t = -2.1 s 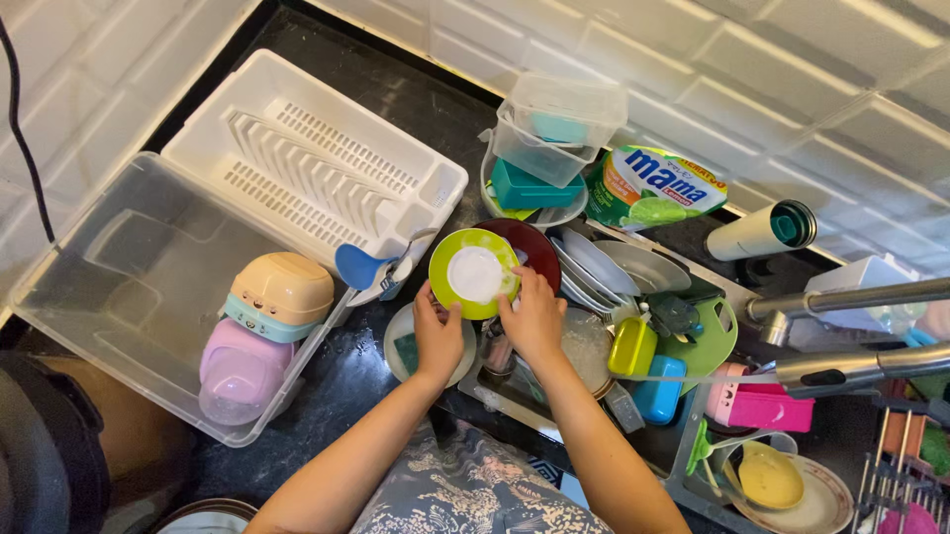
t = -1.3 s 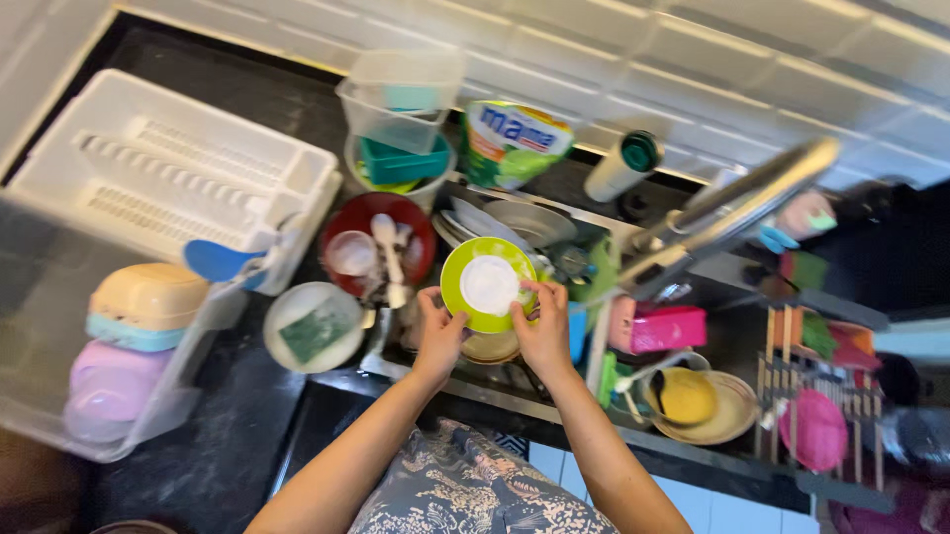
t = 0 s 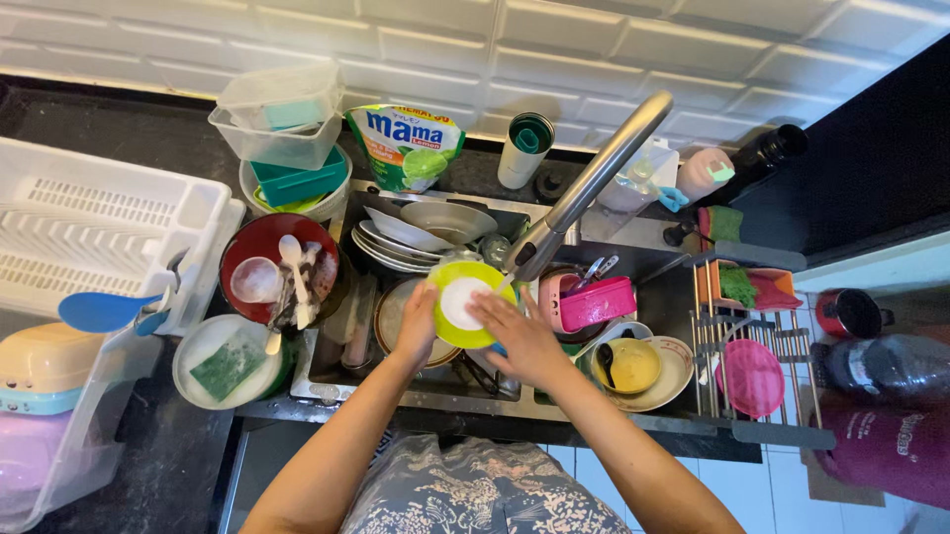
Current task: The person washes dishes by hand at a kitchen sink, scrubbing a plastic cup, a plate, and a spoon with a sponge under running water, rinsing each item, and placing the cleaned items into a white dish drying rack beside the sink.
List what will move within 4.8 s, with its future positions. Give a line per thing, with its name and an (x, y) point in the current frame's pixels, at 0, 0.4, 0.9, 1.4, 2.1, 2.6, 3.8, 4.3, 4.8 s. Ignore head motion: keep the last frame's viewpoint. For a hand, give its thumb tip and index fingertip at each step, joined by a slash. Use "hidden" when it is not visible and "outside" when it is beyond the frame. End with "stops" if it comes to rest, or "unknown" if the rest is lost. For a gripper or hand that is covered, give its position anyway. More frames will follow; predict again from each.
green-rimmed white saucer: (469, 303) (473, 293) (507, 299) (490, 282) (477, 296) (488, 309) (485, 297) (472, 295) (490, 284)
left hand: (432, 288)/(447, 282) (438, 274)/(465, 293) (504, 285)/(504, 249) (508, 296)/(504, 264) (503, 296)/(503, 258) (478, 275)/(482, 278) (497, 278)/(465, 243) (512, 306)/(515, 282) (500, 343)/(501, 286)
right hand: (489, 355)/(468, 305) (485, 318)/(479, 303) (519, 287)/(501, 280) (520, 285)/(507, 285) (516, 289)/(497, 286) (522, 288)/(504, 286) (506, 287)/(489, 282) (523, 289)/(502, 281) (525, 269)/(508, 261)

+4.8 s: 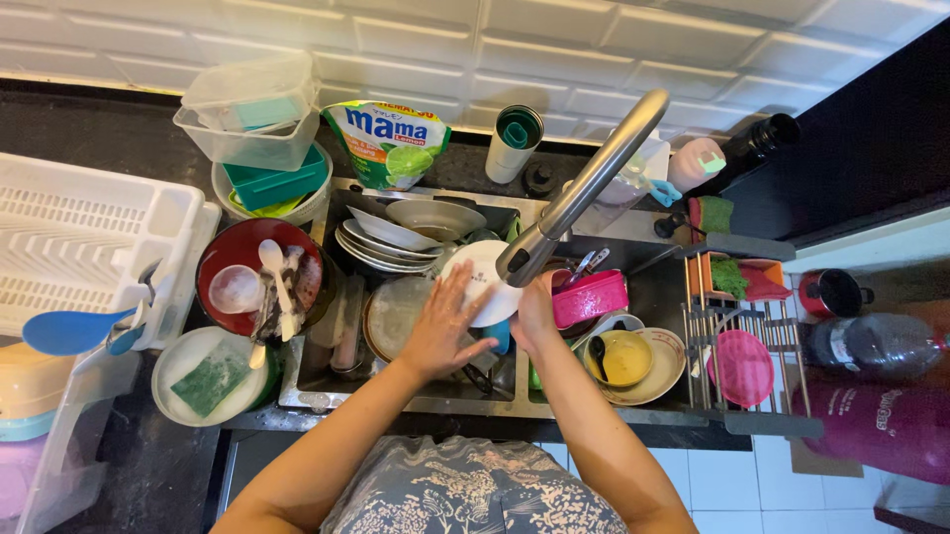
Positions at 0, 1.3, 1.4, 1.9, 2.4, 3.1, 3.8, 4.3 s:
green-rimmed white saucer: (481, 283) (474, 304) (479, 304) (489, 302) (490, 304) (488, 310) (489, 310) (496, 306)
left hand: (494, 343)/(492, 286) (457, 299)/(449, 277) (463, 300)/(441, 272) (481, 316)/(480, 281) (501, 341)/(513, 314) (467, 297)/(449, 262) (479, 295)/(458, 278) (494, 326)/(462, 285)
right hand: (517, 266)/(499, 257) (491, 301)/(491, 286) (496, 300)/(498, 282) (510, 296)/(509, 282) (528, 289)/(516, 282) (506, 313)/(512, 287) (505, 314)/(513, 289) (524, 293)/(521, 286)

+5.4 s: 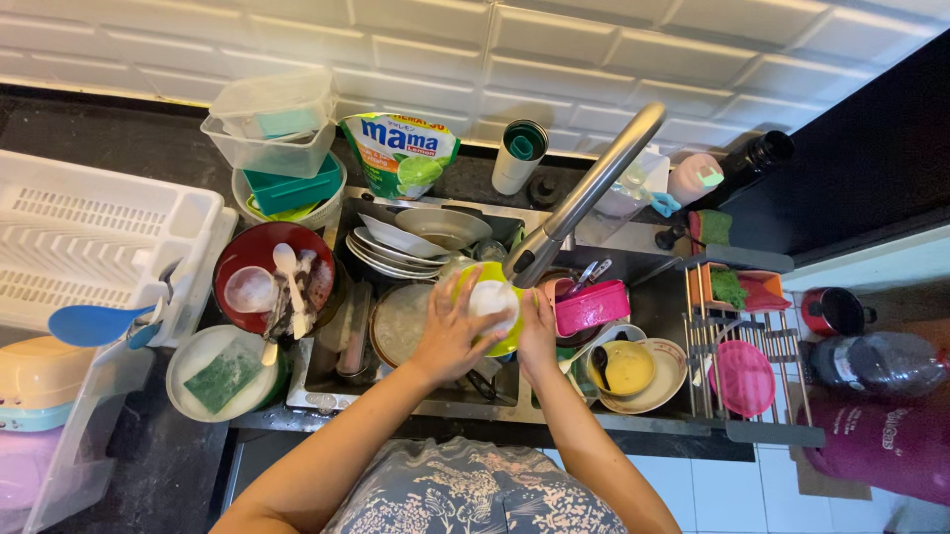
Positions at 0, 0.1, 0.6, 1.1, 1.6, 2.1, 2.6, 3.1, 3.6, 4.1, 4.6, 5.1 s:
green-rimmed white saucer: (488, 307) (492, 304) (492, 312) (498, 310) (491, 315) (492, 316) (496, 315) (465, 301) (449, 287) (471, 302) (481, 305) (488, 302)
left hand: (501, 337)/(507, 315) (499, 341)/(507, 325) (496, 317)/(497, 295) (483, 319)/(472, 303) (475, 294)/(467, 285) (494, 300)/(464, 287) (482, 326)/(468, 274) (457, 336)/(489, 304) (451, 299)/(450, 289) (453, 296)/(462, 291) (499, 311)/(497, 277) (465, 278)/(475, 289)
right hand: (530, 293)/(519, 286) (537, 293)/(525, 285) (531, 298)/(519, 287) (539, 298)/(523, 288) (512, 310)/(515, 298) (511, 317)/(520, 296) (533, 301)/(523, 294) (505, 288)/(491, 287) (478, 285)/(473, 278) (488, 296)/(492, 284) (510, 300)/(503, 294) (522, 297)/(517, 286)

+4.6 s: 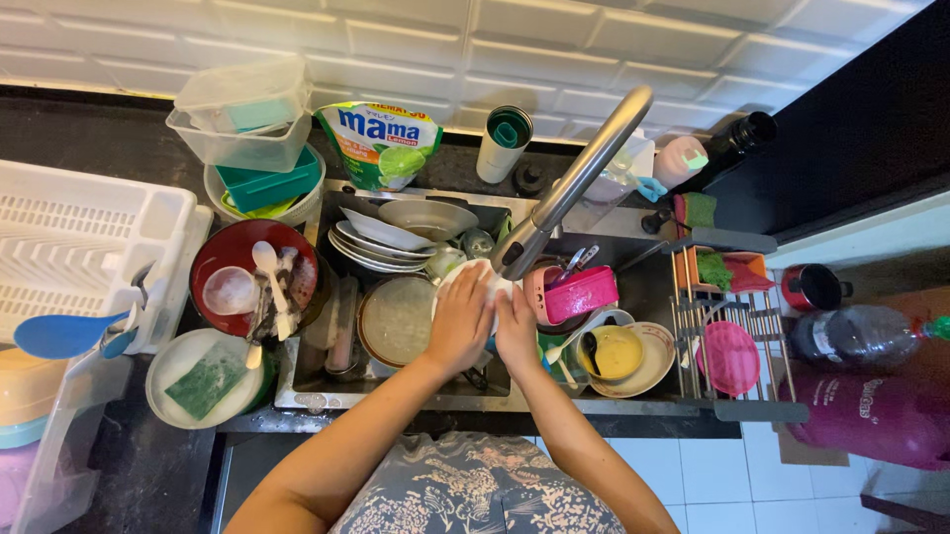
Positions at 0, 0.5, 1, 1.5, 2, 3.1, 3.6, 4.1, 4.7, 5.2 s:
left hand: (491, 305)/(487, 271) (455, 273)/(465, 283) (460, 272)/(464, 283) (491, 308)/(484, 266) (446, 321)/(468, 288) (455, 300)/(444, 282) (484, 310)/(432, 267) (456, 298)/(439, 283) (461, 323)/(436, 281) (423, 294)/(426, 299)
right hand: (501, 294)/(495, 288) (514, 291)/(508, 279) (495, 299)/(485, 291) (504, 282)/(494, 280) (492, 265)/(485, 268) (493, 301)/(501, 287) (493, 296)/(504, 288) (494, 304)/(496, 297) (505, 299)/(500, 296) (495, 294)/(493, 287)

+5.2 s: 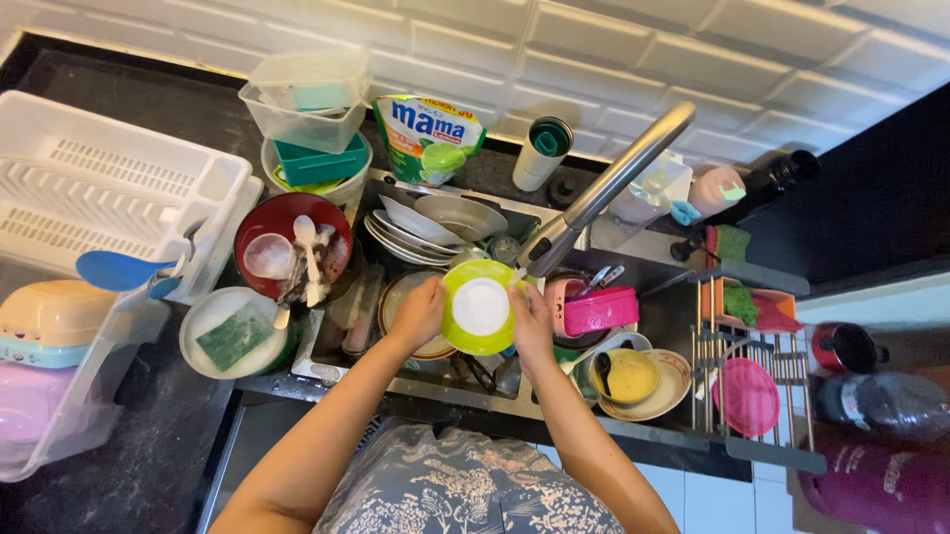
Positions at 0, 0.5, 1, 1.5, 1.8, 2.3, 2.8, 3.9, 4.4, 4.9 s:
green-rimmed white saucer: (481, 307) (468, 296) (459, 300) (372, 281) (263, 293) (116, 351) (127, 360) (129, 344) (95, 355) (95, 355)
left hand: (443, 281)/(445, 287) (445, 305)/(446, 280) (423, 310)/(430, 300) (322, 313)/(320, 293) (179, 346)/(162, 326) outside (25, 437)/outside (42, 394)/(4, 378) (209, 329)/(173, 283) (233, 326)/(210, 274)
right hand: (514, 291)/(512, 284) (489, 309)/(480, 292) (483, 311)/(477, 294) (389, 298)/(366, 284) (255, 311)/(212, 301) (33, 381)/outside (46, 373)/outside (55, 378)/(6, 370) (209, 302)/(198, 273) (231, 301)/(236, 280)

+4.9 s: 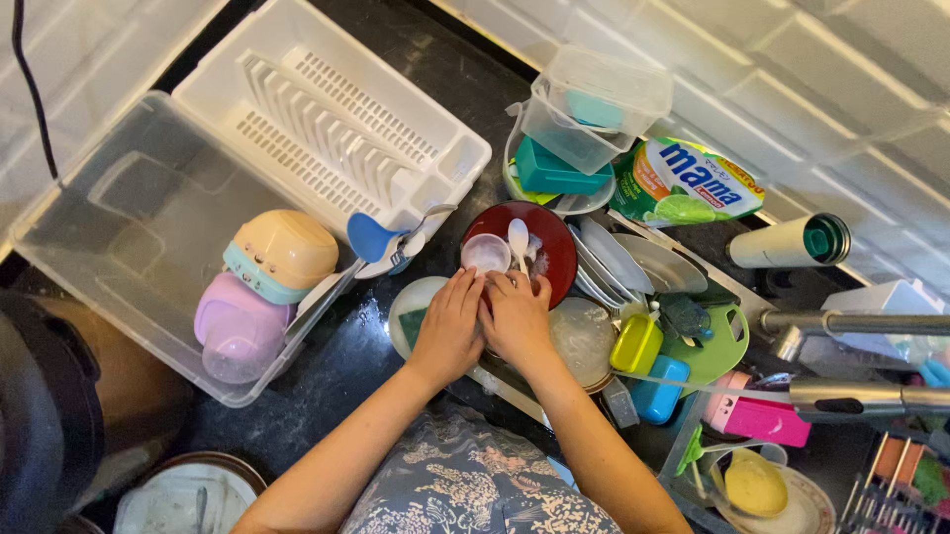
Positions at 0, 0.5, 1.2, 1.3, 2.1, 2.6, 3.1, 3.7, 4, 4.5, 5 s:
small translucent plastic cup: (485, 255) (554, 283) (709, 373) (705, 374) (685, 366) (694, 370) (687, 369) (687, 383) (692, 379) (695, 379) (686, 378)
left hand: (476, 330)/(479, 275) (537, 354)/(558, 309) (702, 420)/(715, 358) (709, 412)/(719, 353) (704, 363)/(691, 364) (745, 394)/(740, 364) (719, 363)/(719, 367) (706, 364)/(716, 378) (709, 361)/(717, 383) (702, 363)/(718, 383) (682, 371)/(686, 362)
right hand: (479, 304)/(485, 281) (545, 341)/(557, 318) (729, 407)/(745, 409) (726, 407)/(742, 410) (716, 376)/(706, 368) (732, 377)/(720, 372) (718, 373)/(704, 373) (704, 437)/(720, 416) (698, 432)/(705, 395) (700, 421)/(703, 396) (720, 433)/(714, 427)

